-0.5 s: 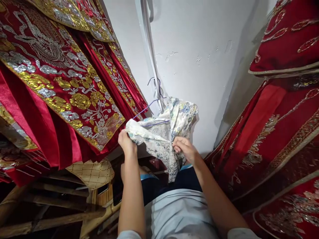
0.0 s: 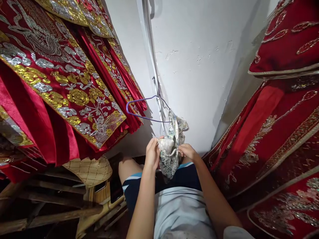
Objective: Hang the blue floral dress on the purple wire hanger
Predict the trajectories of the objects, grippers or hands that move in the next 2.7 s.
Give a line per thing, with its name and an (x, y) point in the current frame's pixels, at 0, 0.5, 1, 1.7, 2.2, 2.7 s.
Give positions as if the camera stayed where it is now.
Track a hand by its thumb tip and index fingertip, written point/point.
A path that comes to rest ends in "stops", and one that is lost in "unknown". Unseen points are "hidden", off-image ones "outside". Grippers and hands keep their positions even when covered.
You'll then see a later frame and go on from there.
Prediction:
blue floral dress: (170, 146) (179, 159) (184, 152) (173, 150) (147, 152) (160, 145)
purple wire hanger: (151, 108) (151, 108) (151, 108) (151, 108) (151, 108) (169, 103)
left hand: (158, 139)/(159, 142) (176, 142)/(179, 139) (161, 176)/(162, 181) (142, 159)/(148, 159) (109, 123)/(116, 130) (132, 111)/(133, 110)

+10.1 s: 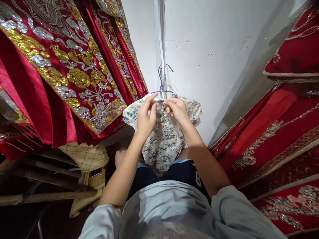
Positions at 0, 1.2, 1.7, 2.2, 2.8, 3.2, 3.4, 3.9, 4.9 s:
blue floral dress: (162, 133) (160, 130) (163, 137) (167, 160) (161, 141) (156, 138) (161, 137) (163, 138) (164, 134)
purple wire hanger: (162, 90) (162, 90) (162, 90) (162, 90) (162, 90) (162, 90) (169, 99) (164, 98) (162, 93)
left hand: (159, 108)/(161, 101) (141, 95)/(142, 98) unknown
right hand: (164, 101)/(164, 105) (166, 123)/(168, 126) (167, 147)/(169, 150) unknown

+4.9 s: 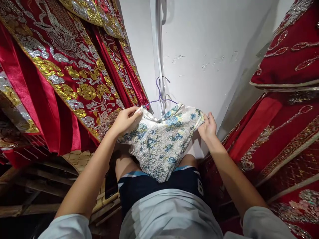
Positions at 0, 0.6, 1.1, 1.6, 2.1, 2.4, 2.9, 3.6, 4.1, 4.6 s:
blue floral dress: (163, 139) (149, 141) (136, 168) (164, 136) (166, 138) (161, 139) (160, 136) (164, 135) stops
purple wire hanger: (161, 101) (148, 115) (132, 132) (177, 97) (163, 104) stops
right hand: (206, 111)/(197, 113) (164, 174)/(143, 140) (174, 133)/(173, 136) (215, 114)/(209, 114) (209, 114)/(207, 111) (177, 140)/(176, 142) (166, 154)/(168, 163) (166, 160)/(162, 165) (169, 108)/(166, 111) (169, 104)/(168, 112)

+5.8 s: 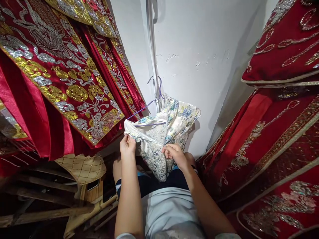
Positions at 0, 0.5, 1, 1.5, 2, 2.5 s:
blue floral dress: (162, 136) (166, 154) (169, 168) (165, 160) (154, 152) (165, 143)
purple wire hanger: (156, 105) (156, 105) (156, 105) (156, 105) (156, 105) (173, 103)
left hand: (126, 128)/(126, 127) (159, 136)/(161, 138) (162, 152)/(169, 150) (141, 159)/(141, 159) (131, 152)/(121, 158) (136, 135)/(136, 141)
right hand: (164, 147)/(162, 154) (175, 164)/(175, 159) unknown

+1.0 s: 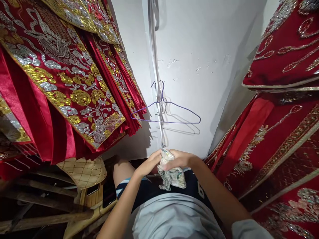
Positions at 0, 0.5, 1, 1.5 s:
blue floral dress: (170, 173) (167, 164) (155, 156) (166, 147)
purple wire hanger: (164, 112) (164, 112) (164, 112) (174, 106)
left hand: (163, 156)/(170, 154) (142, 163)/(142, 163) (132, 156)/(122, 162) (138, 139)/(137, 145)

